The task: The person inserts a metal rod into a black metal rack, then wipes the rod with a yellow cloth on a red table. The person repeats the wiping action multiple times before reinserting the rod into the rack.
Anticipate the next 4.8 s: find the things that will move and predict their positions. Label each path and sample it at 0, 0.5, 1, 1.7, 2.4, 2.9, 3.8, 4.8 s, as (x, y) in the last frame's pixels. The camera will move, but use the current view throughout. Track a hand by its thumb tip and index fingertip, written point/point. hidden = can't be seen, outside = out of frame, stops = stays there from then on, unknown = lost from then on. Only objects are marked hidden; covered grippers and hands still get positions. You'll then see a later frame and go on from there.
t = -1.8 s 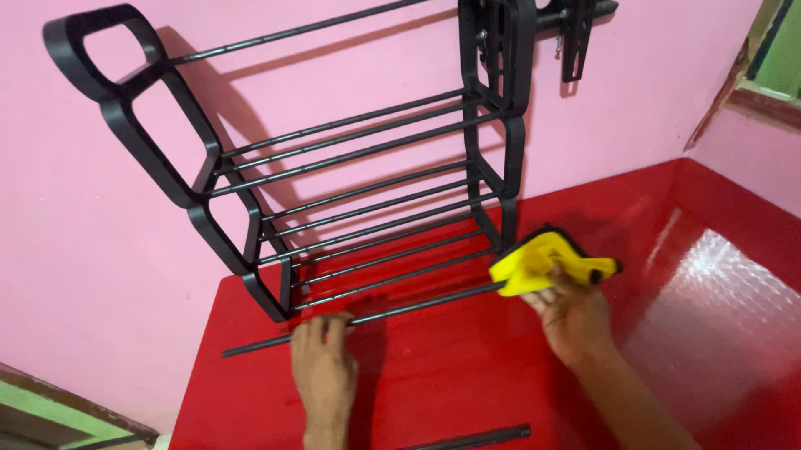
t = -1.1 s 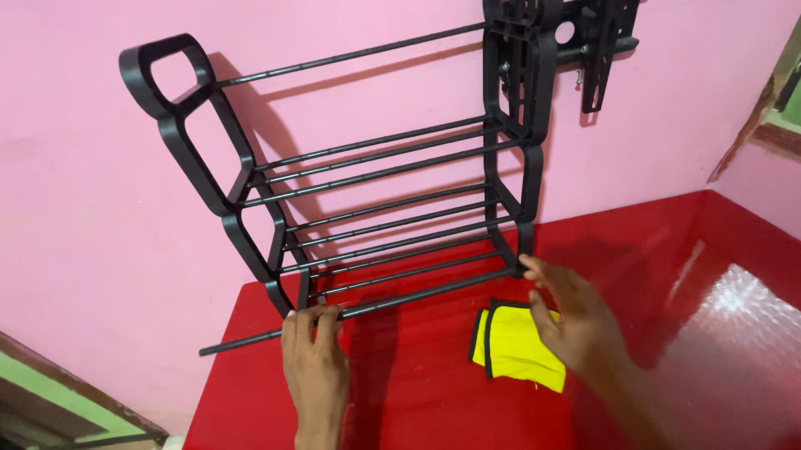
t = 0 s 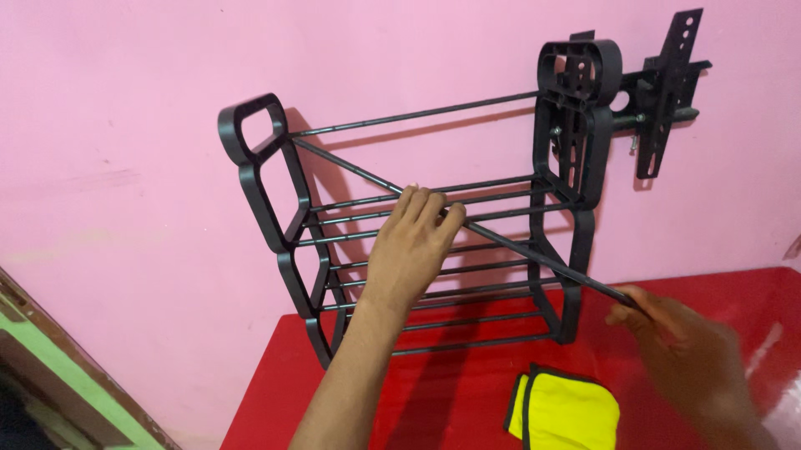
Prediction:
black metal rod: (461, 221) (451, 184) (455, 137) (397, 108) (397, 99) (401, 106) (405, 106) (412, 99)
left hand: (448, 223)/(454, 209) (407, 186)/(419, 168) (420, 147)/(433, 124) (382, 123)/(393, 103) (396, 111)/(405, 92) (404, 118)/(412, 100) (428, 107)/(424, 106) (422, 113)/(422, 82)
right hand: (624, 316)/(623, 292) (593, 240)/(594, 209) (609, 245)/(607, 223) (630, 191)/(631, 168) (584, 90)/(571, 56) (592, 100)/(570, 73) (581, 108)/(565, 77) (592, 105)/(580, 73)

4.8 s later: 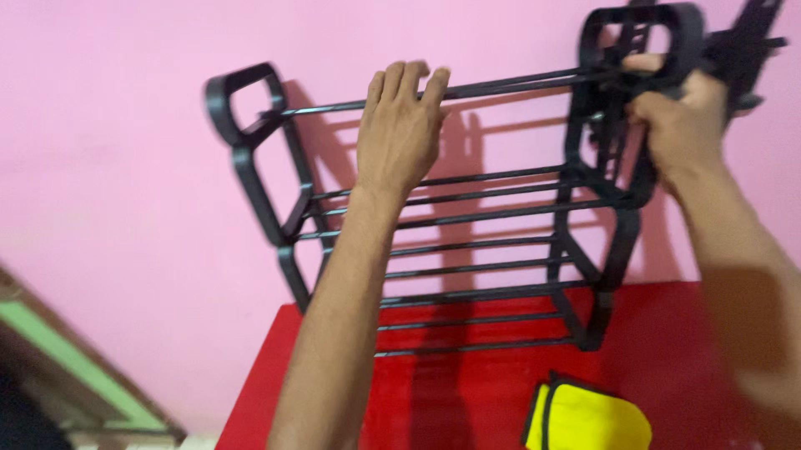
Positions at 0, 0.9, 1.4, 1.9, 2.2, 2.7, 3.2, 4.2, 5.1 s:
black metal rod: (428, 95) (424, 94) (430, 97) (436, 89) (437, 83) (434, 74) (433, 87) (428, 88) (432, 81)
left hand: (439, 112)/(442, 74) (281, 242)/(245, 196) (288, 249)/(254, 202) (284, 251)/(250, 201) (279, 252)/(248, 200) (274, 257)/(247, 202) (278, 253)/(246, 201) (241, 80)/(248, 73) (238, 85)/(251, 81)
right hand: (641, 107)/(630, 68) (364, 114)/(334, 96) (300, 125)/(272, 108) (287, 113)/(267, 104) (296, 110)/(278, 103) (297, 105)/(277, 107) (291, 112)/(270, 109) (302, 124)/(291, 118) (303, 117)/(283, 114)

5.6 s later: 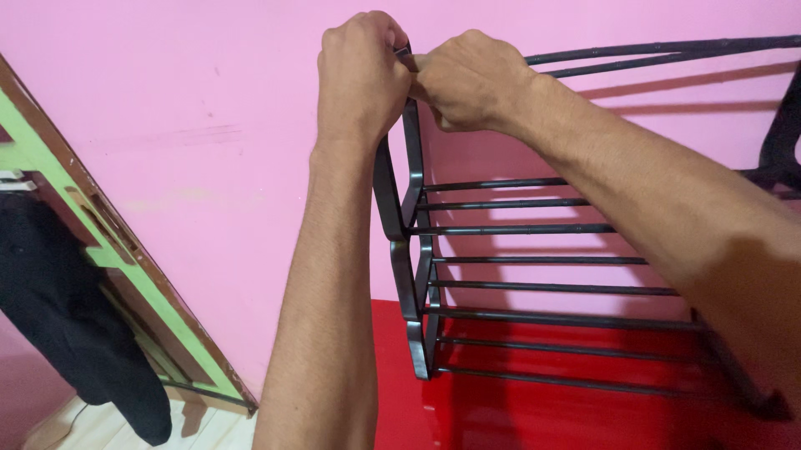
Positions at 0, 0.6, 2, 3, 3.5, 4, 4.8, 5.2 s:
black metal rod: (607, 51) (601, 39) (605, 72) (580, 78) stops
black tiered rack: (591, 202) (591, 202) (591, 202) (592, 194) (628, 196) (624, 209) (611, 223) (609, 218)
left hand: (381, 50)/(396, 47) (377, 38)/(391, 40) (380, 30)/(394, 30) (384, 93)/(374, 92) (387, 101)/(372, 116) (388, 117)/(373, 141) (398, 217)/(385, 193) (405, 264)/(401, 261)
right hand: (446, 93)/(417, 87) (442, 89)/(423, 82) (453, 96)/(461, 102) unknown

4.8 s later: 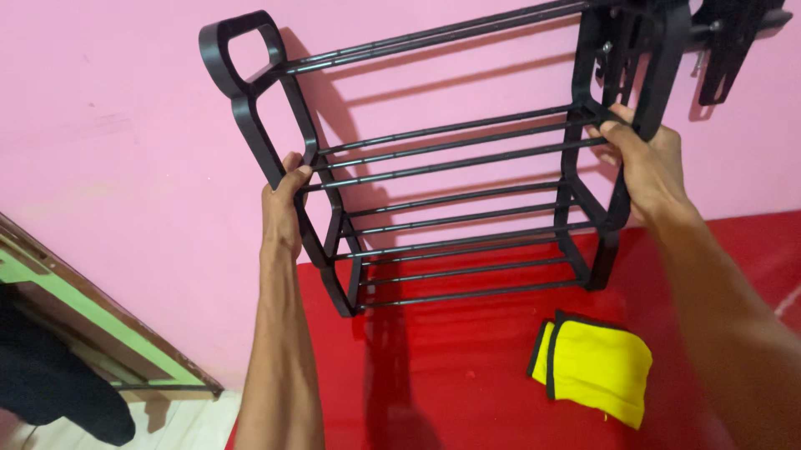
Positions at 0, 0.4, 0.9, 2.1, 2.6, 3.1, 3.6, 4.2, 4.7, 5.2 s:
yellow cloth with black trim: (592, 365) (592, 365) (592, 365) (574, 355) (520, 388) (527, 369) (541, 354) (567, 343) (578, 347) (566, 348)
black tiered rack: (451, 144) (454, 143) (453, 154) (500, 424) stops
left hand: (303, 171)/(294, 156) (323, 216)/(324, 217) (342, 262)/(343, 260) (384, 439)/(384, 431) (443, 400)/(435, 391) (457, 400)/(445, 395) (460, 402)/(447, 396) (463, 398)/(450, 394) stops
right hand: (607, 127)/(603, 111) (591, 180)/(591, 175) (584, 250)/(581, 242) (550, 382)/(554, 365) (517, 433)/(510, 398) (523, 414)/(503, 374) (547, 385)/(531, 338) (574, 370)/(553, 329) (591, 376)/(564, 340) (584, 381)/(554, 348)

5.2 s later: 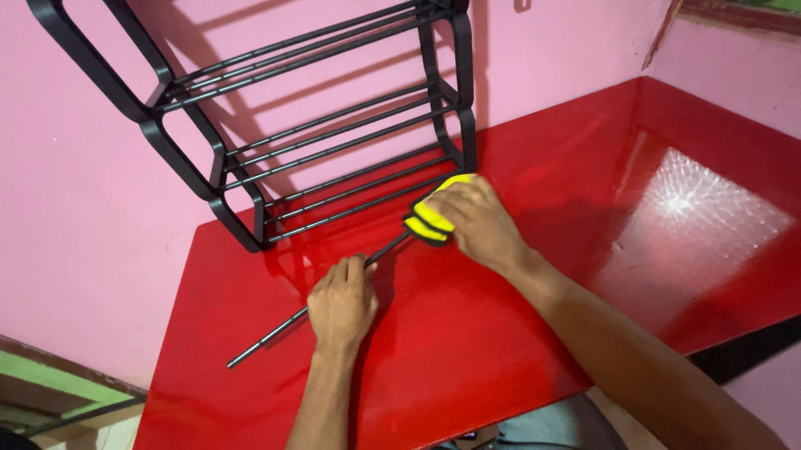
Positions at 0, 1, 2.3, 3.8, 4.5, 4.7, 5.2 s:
black metal rod: (360, 267) (359, 269) (359, 268) (372, 256) (376, 253) (379, 255) (371, 256)
yellow cloth with black trim: (443, 206) (434, 221) (456, 203) (443, 204) (480, 180) stops
left hand: (370, 267)/(361, 264) (374, 265)/(363, 262) (369, 266)/(357, 265) (370, 260)/(344, 280) (364, 264)/(347, 274) (366, 265)/(348, 279) (357, 265)/(340, 278)
right hand: (459, 223)/(430, 203) (446, 233)/(419, 214) (469, 216)/(442, 195) (462, 220)/(433, 197) (488, 201)/(464, 173) (485, 206)/(461, 177) (490, 194)/(467, 169)

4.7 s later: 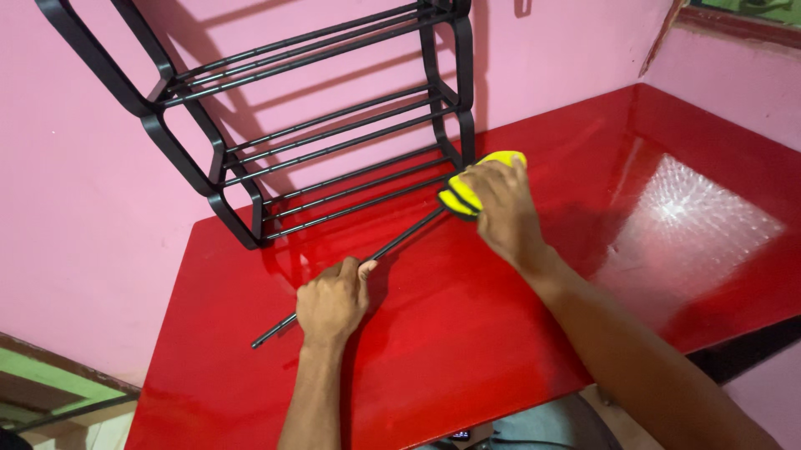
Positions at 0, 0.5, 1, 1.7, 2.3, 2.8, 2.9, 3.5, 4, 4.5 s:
yellow cloth with black trim: (481, 184) (483, 181) (474, 183) (478, 185) (475, 185) (455, 193) (479, 182) (483, 181) (453, 196) (437, 215)
left hand: (367, 264)/(349, 277) (359, 263)/(341, 276) (360, 261)/(341, 277) (363, 262)/(345, 275) (364, 262)/(346, 273) (365, 261)/(345, 275) (365, 261)/(346, 276) (360, 262)/(342, 275) (363, 260)/(347, 259) (368, 260)/(360, 251)
right hand: (486, 207)/(463, 179) (491, 195)/(468, 170) (482, 202)/(453, 179) (486, 203)/(461, 176) (481, 203)/(457, 181) (469, 212)/(440, 189) (487, 200)/(460, 174) (490, 197)/(462, 170) (466, 214)/(437, 191) (449, 230)/(420, 209)

